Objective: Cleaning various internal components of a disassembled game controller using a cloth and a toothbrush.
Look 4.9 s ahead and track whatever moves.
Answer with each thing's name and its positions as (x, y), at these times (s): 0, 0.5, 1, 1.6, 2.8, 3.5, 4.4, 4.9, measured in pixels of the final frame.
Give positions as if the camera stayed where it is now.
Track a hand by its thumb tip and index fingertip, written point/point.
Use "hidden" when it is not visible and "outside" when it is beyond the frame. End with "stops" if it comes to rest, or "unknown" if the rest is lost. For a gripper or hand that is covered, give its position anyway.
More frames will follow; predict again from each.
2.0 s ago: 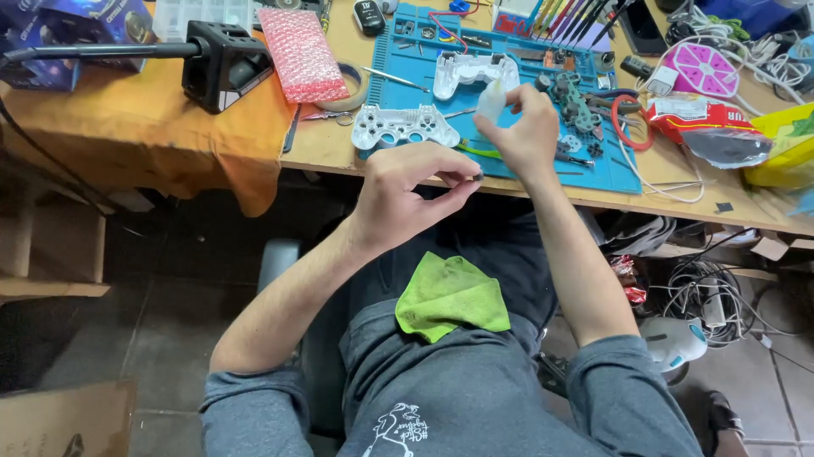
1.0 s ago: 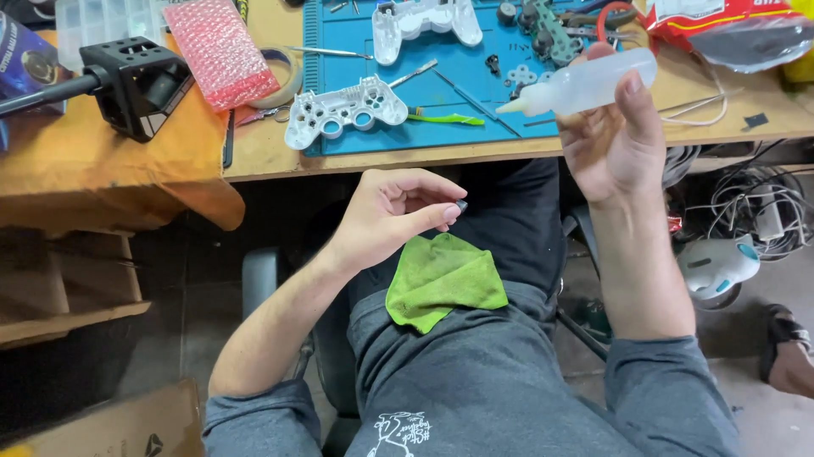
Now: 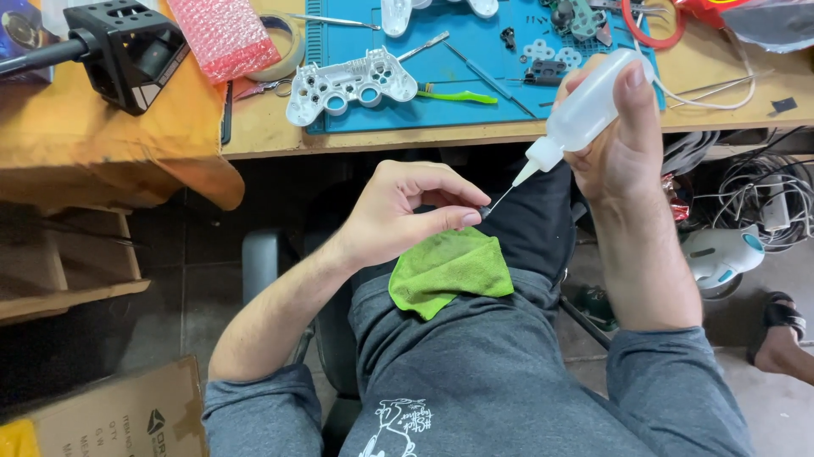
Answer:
translucent squeeze bottle with needle tip: (588, 107) (587, 109) (591, 94) (509, 44) (473, 21) stops
green microfiber cloth: (449, 269) (449, 269) (449, 269) (449, 269) (445, 272) (437, 280) (451, 233) (454, 231)
small black controller button: (485, 212) (484, 213) (470, 199) (419, 149) (408, 152) (423, 167) hidden hidden
left hand: (479, 220)/(485, 201) (479, 222)/(485, 203) (465, 209)/(471, 188) (415, 160)/(421, 138) (389, 149)/(409, 141) (409, 163)/(425, 161) (465, 203)/(470, 193) (465, 204)/(465, 187)
right hand: (632, 74)/(570, 90) (627, 78)/(569, 90) (637, 73)/(575, 74) (491, 63)/(511, 23) (409, 244)/(392, 236) (399, 291)/(406, 288) (470, 209)/(480, 206) (468, 202)/(482, 208)

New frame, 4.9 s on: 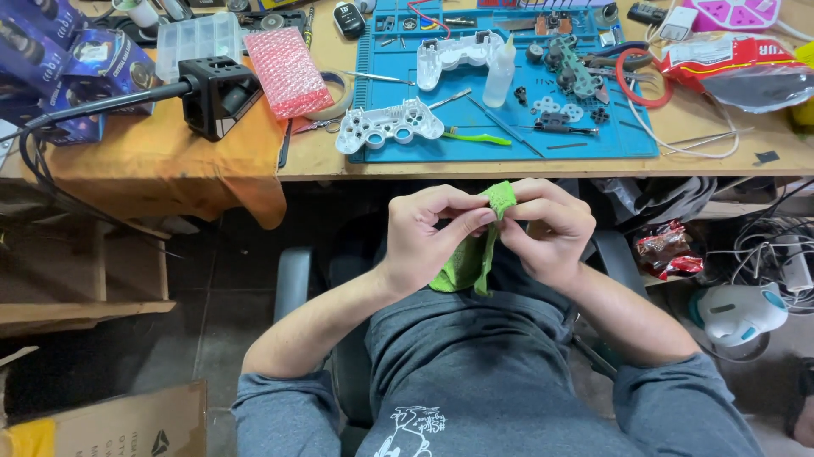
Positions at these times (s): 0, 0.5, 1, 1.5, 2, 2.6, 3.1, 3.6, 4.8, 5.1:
green microfiber cloth: (476, 248) (479, 249) (477, 259) stops
left hand: (488, 212)/(489, 199) (498, 229)/(500, 228) (500, 238)/(493, 236) (505, 244)/(497, 245) (500, 238)/(492, 235) (495, 238)/(485, 242) (494, 229)/(492, 232) (489, 232)/(502, 233) (488, 225)/(496, 227) (487, 223)/(504, 225)
right hand: (490, 213)/(502, 218) (500, 224)/(507, 223) (499, 233)/(489, 219) (501, 235)/(496, 241) (496, 241)/(498, 234) (492, 246)/(492, 229) (498, 224)/(500, 226) (495, 232)/(489, 225) (489, 228)/(485, 222) (488, 226)/(484, 230)

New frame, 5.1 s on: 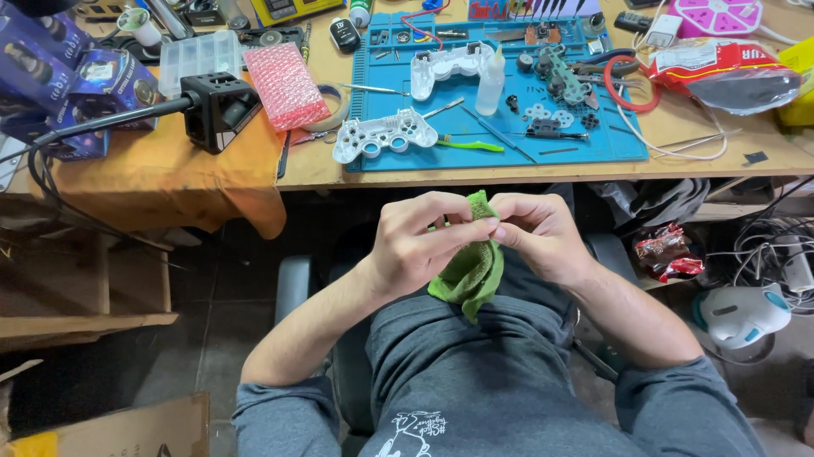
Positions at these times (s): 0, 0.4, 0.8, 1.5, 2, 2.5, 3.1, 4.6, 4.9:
left hand: (481, 225)/(497, 227) (483, 222)/(495, 222) (476, 221)/(489, 220) (473, 218)/(484, 223) (473, 217)/(471, 229) (471, 214)/(470, 218) (460, 212)/(444, 234) (472, 219)/(470, 235) (475, 218)/(475, 227)
right hand: (483, 228)/(480, 233) (488, 223)/(489, 226) (481, 222)/(472, 226) (478, 230)/(483, 231) (476, 228)/(481, 234) (479, 225)/(468, 225) (463, 243)/(463, 232) (482, 232)/(480, 242) (483, 220)/(478, 235)

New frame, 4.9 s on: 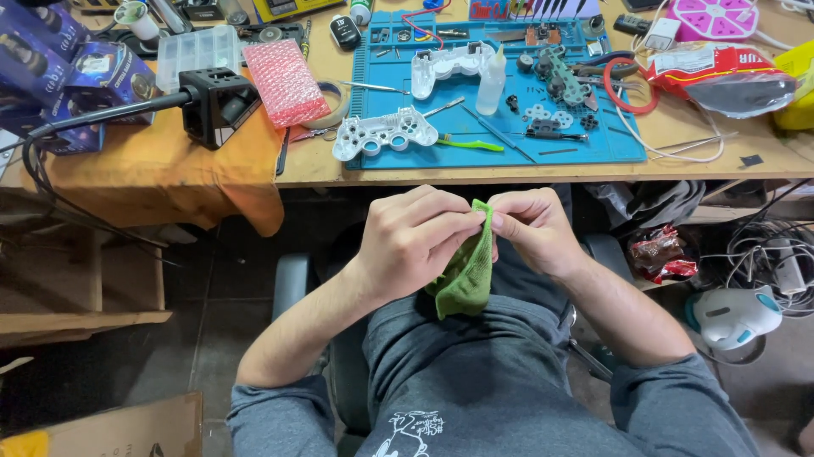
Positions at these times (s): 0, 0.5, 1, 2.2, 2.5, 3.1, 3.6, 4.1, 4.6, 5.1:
left hand: (477, 216)/(477, 225) (480, 217)/(482, 225) (482, 219)/(486, 218) (484, 236)/(489, 225) (484, 237)/(480, 225) (482, 222)/(478, 224) (483, 217)/(483, 223) (486, 230)/(477, 232) (482, 230)/(480, 226) (478, 216)/(473, 224)
right hand: (484, 218)/(478, 233) (484, 224)/(482, 240) (485, 224)/(483, 229) (497, 231)/(477, 250) (496, 232)/(475, 252) (503, 211)/(483, 236) (505, 205)/(483, 225) (469, 244)/(477, 237) (501, 217)/(502, 255) (502, 209)/(508, 248)

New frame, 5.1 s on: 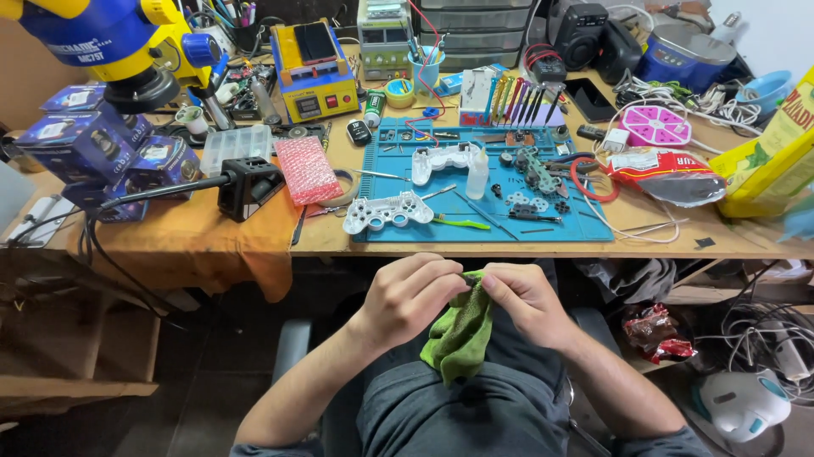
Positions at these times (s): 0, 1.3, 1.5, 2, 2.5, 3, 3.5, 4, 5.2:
green microfiber cloth: (460, 330) (468, 326) (468, 329) (471, 337) (472, 343) (475, 343) (482, 347) (455, 337) (455, 337)
small black controller button: hidden (473, 290) (479, 295) (477, 295) (470, 289) (484, 298) (404, 242) (448, 278) (400, 254)
left hand: (466, 279)/(462, 285) (473, 288)/(475, 287) (476, 293)/(483, 289) (474, 297)/(476, 287) (465, 290)/(472, 299) (480, 301)/(482, 295) (410, 252)/(405, 235) (454, 284)/(451, 278) (357, 253)/(339, 198)
right hand: (487, 274)/(494, 309) (484, 296)/(479, 280) (485, 293)/(480, 278) (484, 297)/(481, 281) (483, 300)/(487, 283) (479, 304)/(483, 289) (473, 314)/(459, 287) (450, 285)/(450, 274) (402, 257)/(401, 232)

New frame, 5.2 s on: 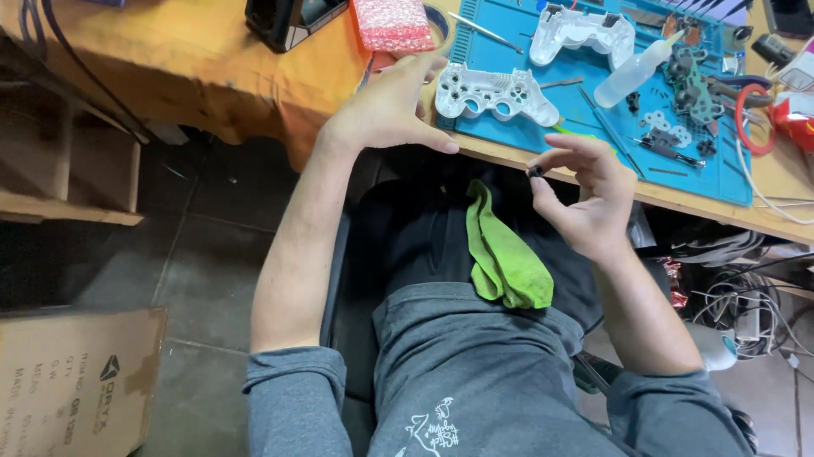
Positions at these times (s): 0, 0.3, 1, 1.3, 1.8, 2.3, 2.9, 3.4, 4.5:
small black controller button: (534, 171) (528, 169) (540, 98) (529, 98) (522, 90) (473, 79) hidden hidden hidden
white controller front shell with button holes: (493, 94) (493, 94) (493, 94) (493, 94) (492, 97) (482, 98) (477, 106) (469, 112) (515, 98)
left hand: (457, 149)/(447, 57) (463, 144)/(451, 60) (458, 146)/(455, 41) (456, 144)/(457, 40) (458, 139)/(457, 44) (459, 131)/(462, 46) (457, 135)/(463, 52) (456, 136)/(462, 52) (462, 115)/(465, 33)
right hand: (532, 175)/(551, 141) (527, 171)/(552, 146) (542, 100)/(530, 92) (524, 97)/(525, 96) (518, 93)/(517, 85) (477, 85)/(463, 76) (463, 82)/(458, 83) (451, 91)/(444, 94) (553, 207)/(553, 193)

